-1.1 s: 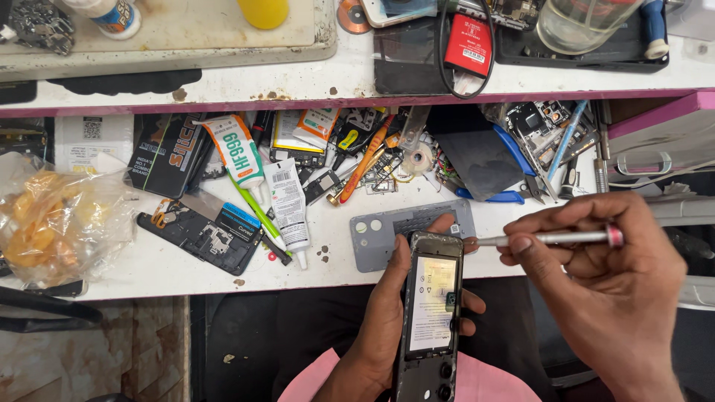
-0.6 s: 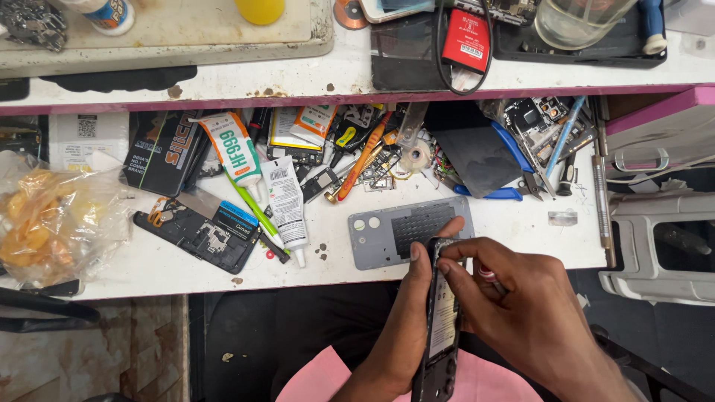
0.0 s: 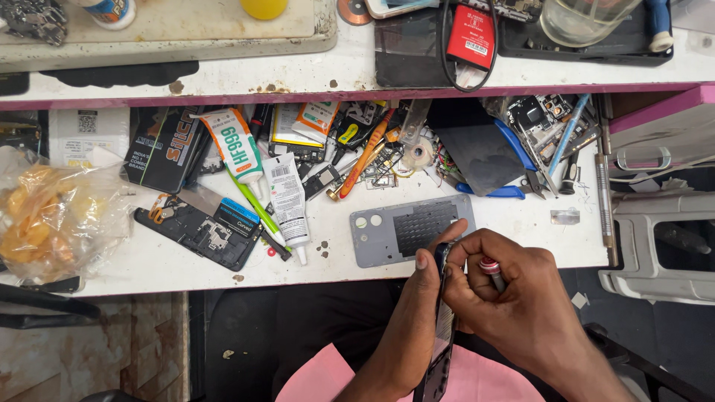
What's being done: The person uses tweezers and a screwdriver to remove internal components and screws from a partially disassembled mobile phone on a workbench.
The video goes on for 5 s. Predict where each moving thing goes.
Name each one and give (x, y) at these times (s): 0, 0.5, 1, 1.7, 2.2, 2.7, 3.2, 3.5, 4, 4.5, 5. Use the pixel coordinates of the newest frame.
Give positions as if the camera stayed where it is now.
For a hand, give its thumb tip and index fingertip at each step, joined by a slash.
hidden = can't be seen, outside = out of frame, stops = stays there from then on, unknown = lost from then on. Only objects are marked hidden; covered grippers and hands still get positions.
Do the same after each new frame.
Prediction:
black phone with exposed battery: (440, 322) (440, 321) (436, 325) (400, 321) (427, 328) (433, 329) (434, 329) (435, 330) (436, 329) (436, 325) (431, 321)
silver screwdriver with red cap: (494, 275) (499, 278) (502, 273) (512, 271) (538, 251) (512, 258) (507, 264) (508, 264) (506, 257) (520, 254) (513, 245)
left hand: (416, 253)/(461, 229) (410, 243)/(462, 227) (402, 253)/(456, 239) (358, 244)/(415, 234) (383, 250)/(454, 236) (392, 252)/(461, 239) (393, 252)/(457, 238) (395, 253)/(459, 238) (397, 255)/(456, 238) (400, 252)/(453, 237) (395, 247)/(451, 230)
right hand: (449, 277)/(456, 271) (452, 274)/(453, 259) (460, 275)/(461, 265) (490, 207)/(486, 211) (526, 245)/(566, 231) (503, 255)/(532, 239) (494, 257)/(525, 247) (493, 256)/(524, 249) (495, 261)/(528, 244) (511, 258)/(538, 247) (509, 255)/(534, 237)

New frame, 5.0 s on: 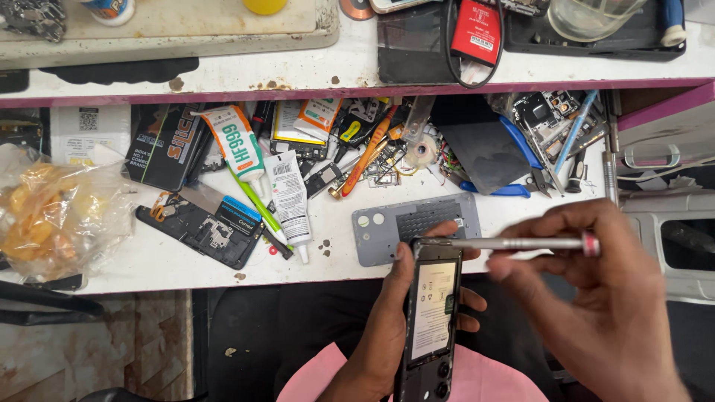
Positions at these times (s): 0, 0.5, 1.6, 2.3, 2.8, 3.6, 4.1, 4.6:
black phone with exposed battery: (431, 320) (429, 321) (413, 318) (418, 319) (415, 319) (426, 321) (428, 315) (460, 287)
silver screwdriver with red cap: (516, 243) (512, 242) (552, 256) (536, 226) (532, 219) stops
small flat metal blade: (571, 214) (571, 214) (571, 214) (571, 214) (571, 214) (578, 216) (629, 225) hidden
left hand: (395, 246)/(453, 229) (396, 246)/(452, 230) (366, 241)/(432, 224) (371, 244)/(436, 229) (369, 244)/(433, 230) (379, 240)/(445, 225) (378, 233)/(457, 222) (377, 224)/(441, 198)
right hand: (512, 254)/(537, 236) (508, 245)/(532, 239) (531, 244)/(570, 220) (547, 211)/(576, 210) (618, 195)/(615, 189) (575, 228)/(587, 213) (616, 242)/(611, 224) (462, 318)/(456, 296)

